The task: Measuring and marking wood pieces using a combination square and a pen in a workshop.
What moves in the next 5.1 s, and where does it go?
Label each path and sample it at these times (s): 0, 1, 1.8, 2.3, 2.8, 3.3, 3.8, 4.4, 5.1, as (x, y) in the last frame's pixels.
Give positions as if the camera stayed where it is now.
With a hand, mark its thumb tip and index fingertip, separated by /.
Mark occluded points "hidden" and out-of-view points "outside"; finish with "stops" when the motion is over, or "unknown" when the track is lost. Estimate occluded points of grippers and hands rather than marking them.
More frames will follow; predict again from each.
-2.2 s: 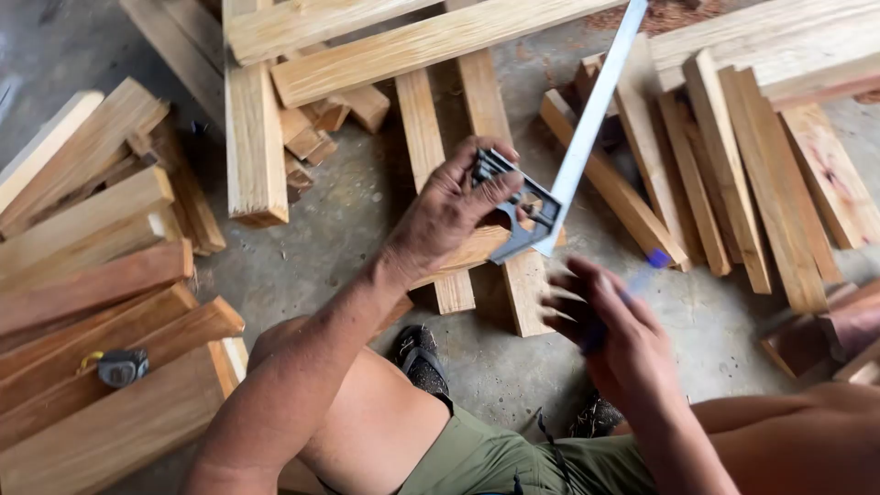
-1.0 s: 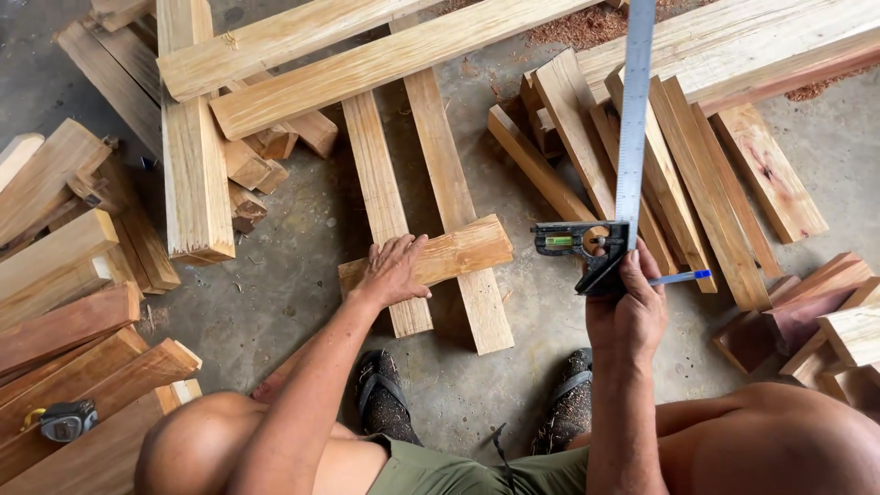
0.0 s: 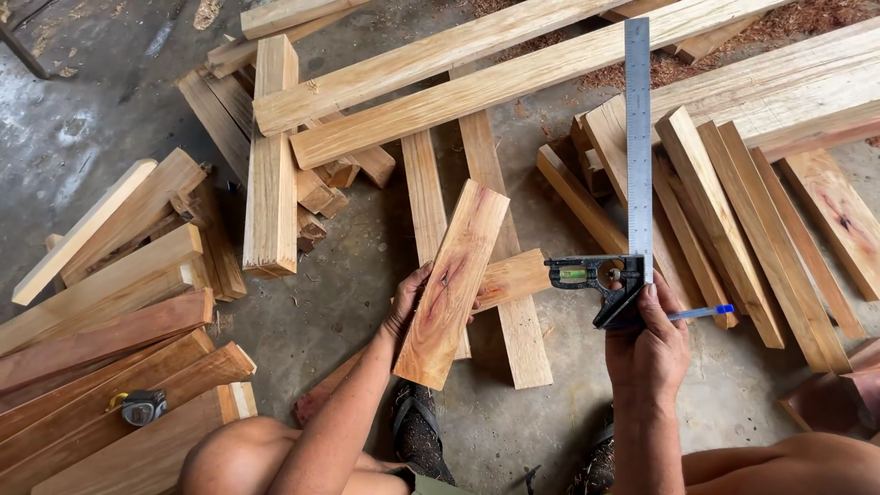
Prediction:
combination square: (641, 234) (615, 239) (593, 245) (540, 259) (411, 247) (407, 255) (448, 265) (491, 284) (499, 277)
blue ballpoint pen: (690, 313) (668, 312) (645, 311) (592, 316) (533, 312) (482, 305) (511, 310) (537, 339) (538, 335)
short wood board with red knot: (451, 283) (459, 289) (456, 295) (458, 292) (458, 292) (458, 292) (458, 292) (454, 302) (448, 299)
left hand: (428, 259)/(472, 263) (451, 271)/(454, 266) (461, 274)/(462, 266) (468, 237)/(477, 236) (416, 241)/(416, 247) (410, 247)/(412, 248) (453, 268)/(454, 272) (457, 320)/(456, 272) (496, 317)/(501, 282)
right hand: (652, 289)/(647, 265) (631, 292)/(627, 272) (613, 295)/(606, 277) (563, 303)/(559, 286) (529, 295)/(517, 306) (470, 299)/(473, 291) (496, 299)/(485, 299) (516, 327)/(510, 317) (515, 323)/(510, 312)

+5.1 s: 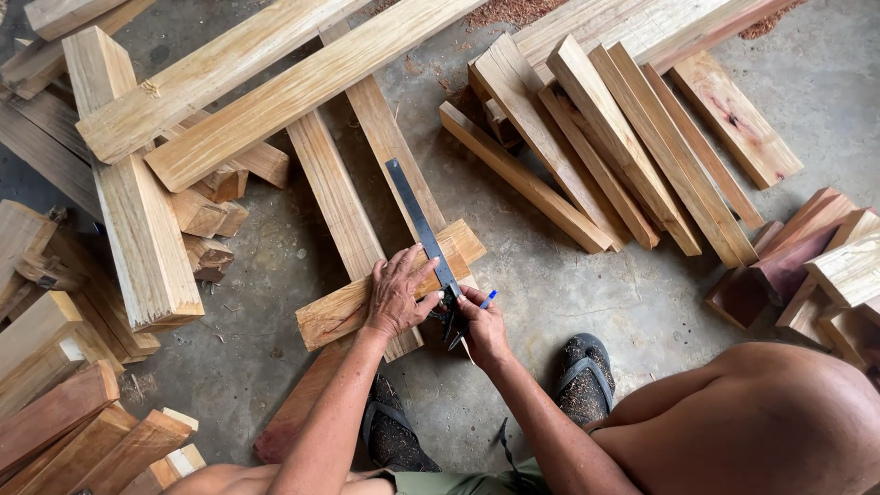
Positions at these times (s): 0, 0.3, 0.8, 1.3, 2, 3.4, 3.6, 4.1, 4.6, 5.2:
combination square: (433, 254) (435, 255) (435, 255) (435, 253) (443, 256) (452, 253) (453, 251) (449, 254) (447, 249) (443, 256)
blue ballpoint pen: (485, 302) (485, 302) (487, 300) (462, 246) (490, 289) (493, 291) (510, 278) (480, 234) (473, 251) (486, 299)
left hand: (439, 297)/(435, 260) (437, 294)/(438, 262) (437, 294)/(436, 262) (438, 296)/(439, 264) (442, 296)/(444, 265) (453, 289)/(454, 258) (456, 288)/(455, 258) (452, 288)/(451, 258) (454, 288)/(452, 259) (443, 276)/(433, 250)
right hand: (460, 297)/(454, 286) (461, 296)/(454, 285) (475, 289)/(463, 291) (452, 245)/(449, 236) (475, 291)/(472, 285) (478, 287)/(472, 277) (500, 272)/(491, 281) (465, 223)/(468, 223) (466, 253)/(457, 242) (464, 289)/(460, 283)

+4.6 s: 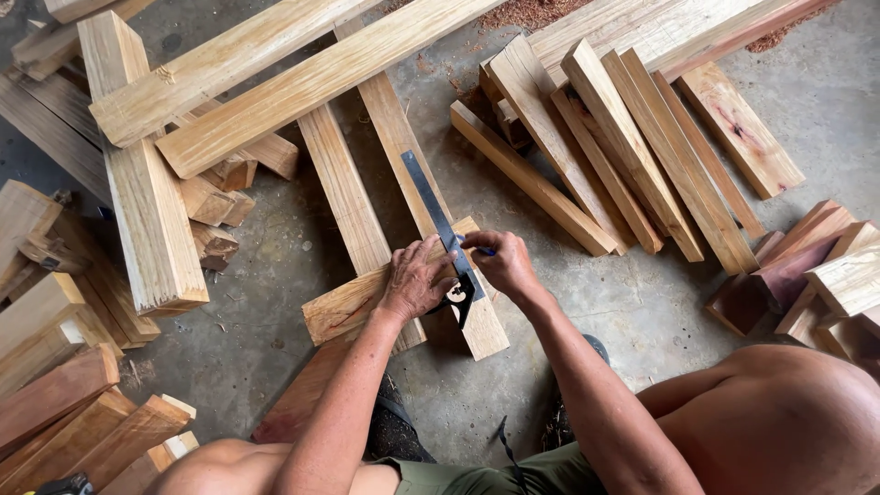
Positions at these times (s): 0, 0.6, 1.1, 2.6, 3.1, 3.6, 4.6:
combination square: (451, 245) (447, 251) (302, 272) (375, 267) (374, 266) (373, 264) (372, 230)
blue ballpoint pen: (478, 247) (486, 295) (447, 248) (448, 294) (449, 295) (448, 289) (344, 277)
short wood board with red knot: (386, 286) (386, 286) (409, 271) (394, 274) stops
left hand: (456, 283)/(455, 255) (446, 271)/(437, 245) (303, 263)/(313, 255) (429, 287)/(419, 253) (430, 286)/(420, 252) (428, 285)/(418, 251) (435, 285)/(430, 260)
right hand: (472, 249)/(463, 238) (466, 285)/(461, 279) (430, 294)/(402, 243) (434, 309)/(428, 281) (435, 307)/(425, 281) (435, 307)/(429, 278) (337, 286)/(346, 273)

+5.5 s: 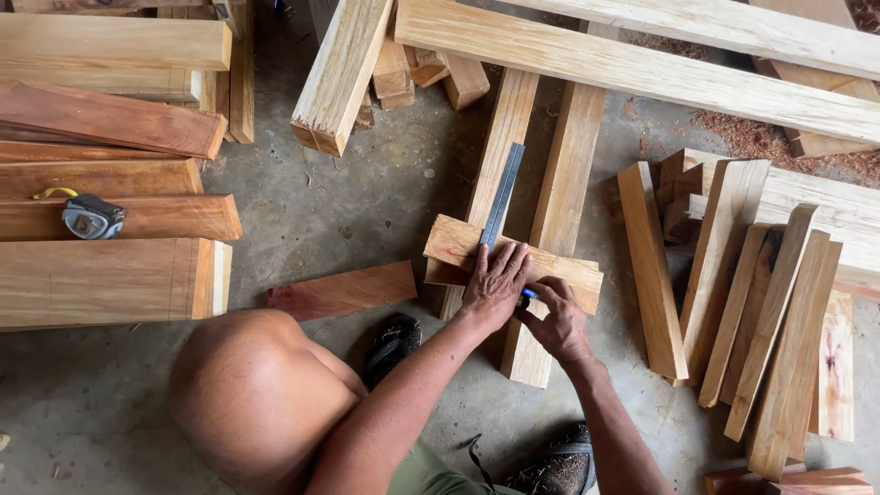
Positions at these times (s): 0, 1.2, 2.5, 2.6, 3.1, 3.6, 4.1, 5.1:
combination square: (488, 239) (490, 238) (498, 200) (486, 240) (564, 285) (692, 303) (728, 317) (525, 268)
blue ballpoint pen: (527, 293) (530, 297) (475, 223) (484, 210) (580, 330) (682, 373) (735, 405) (539, 335)
short wood board with red knot: (514, 264) (514, 264) (514, 264) (514, 264) (514, 264) (512, 266) (563, 238) (522, 269)
left hand: (514, 282)/(528, 253) (521, 283)/(528, 252) (515, 289)/(528, 258) (515, 288)/(527, 256) (591, 301)/(571, 267) (566, 312)/(575, 253) (581, 270)/(570, 215) (519, 287)/(517, 246)
right hand: (517, 312)/(528, 282) (517, 310)/(525, 287) (467, 227)/(476, 221) (480, 202)/(478, 200) (578, 309)/(564, 310) (674, 348)/(671, 320) (719, 371)/(716, 346) (526, 316)/(518, 303)

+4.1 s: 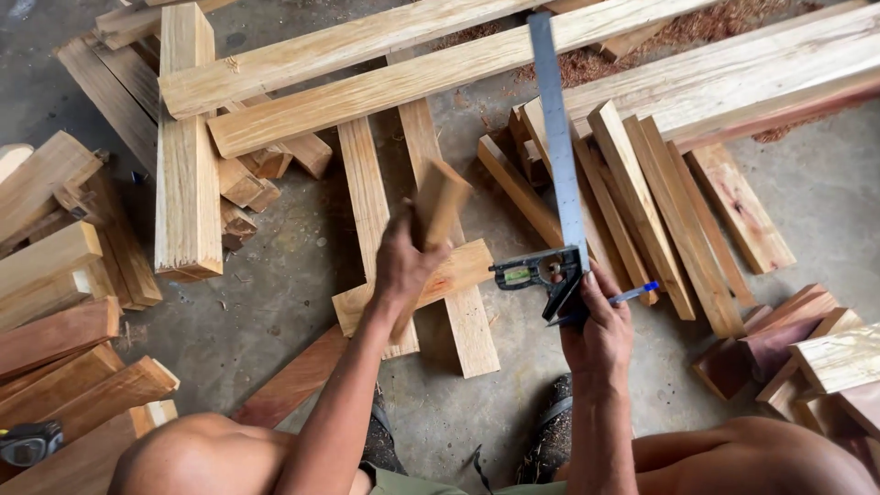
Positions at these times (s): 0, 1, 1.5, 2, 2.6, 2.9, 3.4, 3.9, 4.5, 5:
combination square: (573, 228) (429, 273) (429, 263) stops
blue ballpoint pen: (619, 298) (478, 322) (475, 314) (476, 312) (477, 311) (476, 310) (477, 311) (481, 305) (476, 298) (472, 296)
short wood board with red knot: (433, 234) (421, 277) stops
left hand: (452, 253)/(424, 214) (425, 293)/(406, 261) (437, 297)/(431, 268) (438, 295)/(437, 272) stops
right hand: (590, 277)/(581, 257) (455, 312)/(448, 304) (453, 305)/(447, 298) (455, 305)/(448, 290) (456, 306)/(447, 290) (454, 306)/(447, 290) (454, 306)/(447, 290) (470, 298)/(455, 298) (460, 290)/(462, 281) (458, 286)/(458, 278)

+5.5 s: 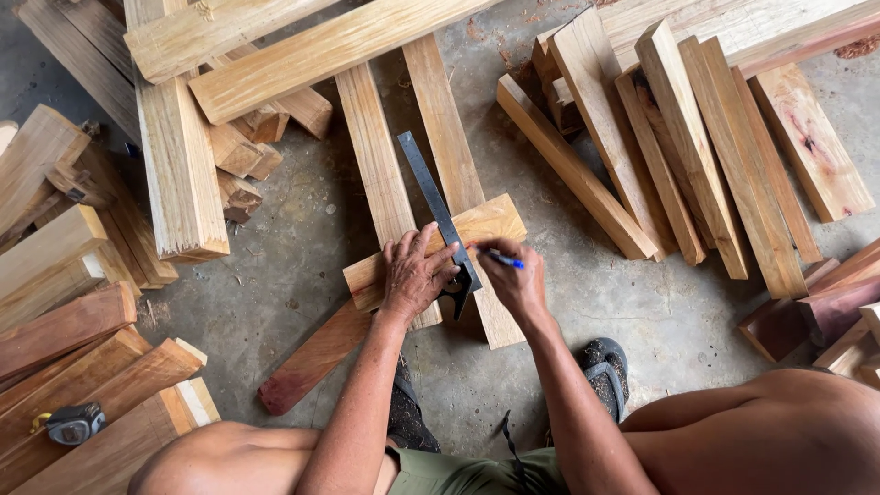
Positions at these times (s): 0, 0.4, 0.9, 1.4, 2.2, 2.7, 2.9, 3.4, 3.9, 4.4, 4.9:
combination square: (450, 234) (447, 231) (447, 230) (449, 231) (328, 253) (392, 247) (388, 250) (394, 242) stops
blue ballpoint pen: (500, 258) (480, 233) (482, 245) (511, 237) (449, 238) (442, 294) (445, 293) (456, 284) (459, 274) stops
short wood board with red knot: (436, 250) (436, 250) (436, 250) (436, 250) (445, 251) (462, 240) stops
left hand: (459, 271)/(458, 247) (455, 271)/(457, 249) (458, 271)/(460, 248) (458, 272)/(459, 248) (325, 252)/(330, 245) (401, 254)/(408, 252) (397, 254)/(402, 247) (453, 285)/(440, 235) (448, 267)/(443, 236) stops
right hand: (480, 258)/(480, 250) (463, 227)/(462, 218) (464, 243)/(463, 233) (498, 240)/(501, 252) (463, 260)/(448, 220) (447, 306)/(437, 287) (448, 307)/(438, 280) (452, 295)/(444, 271) stops

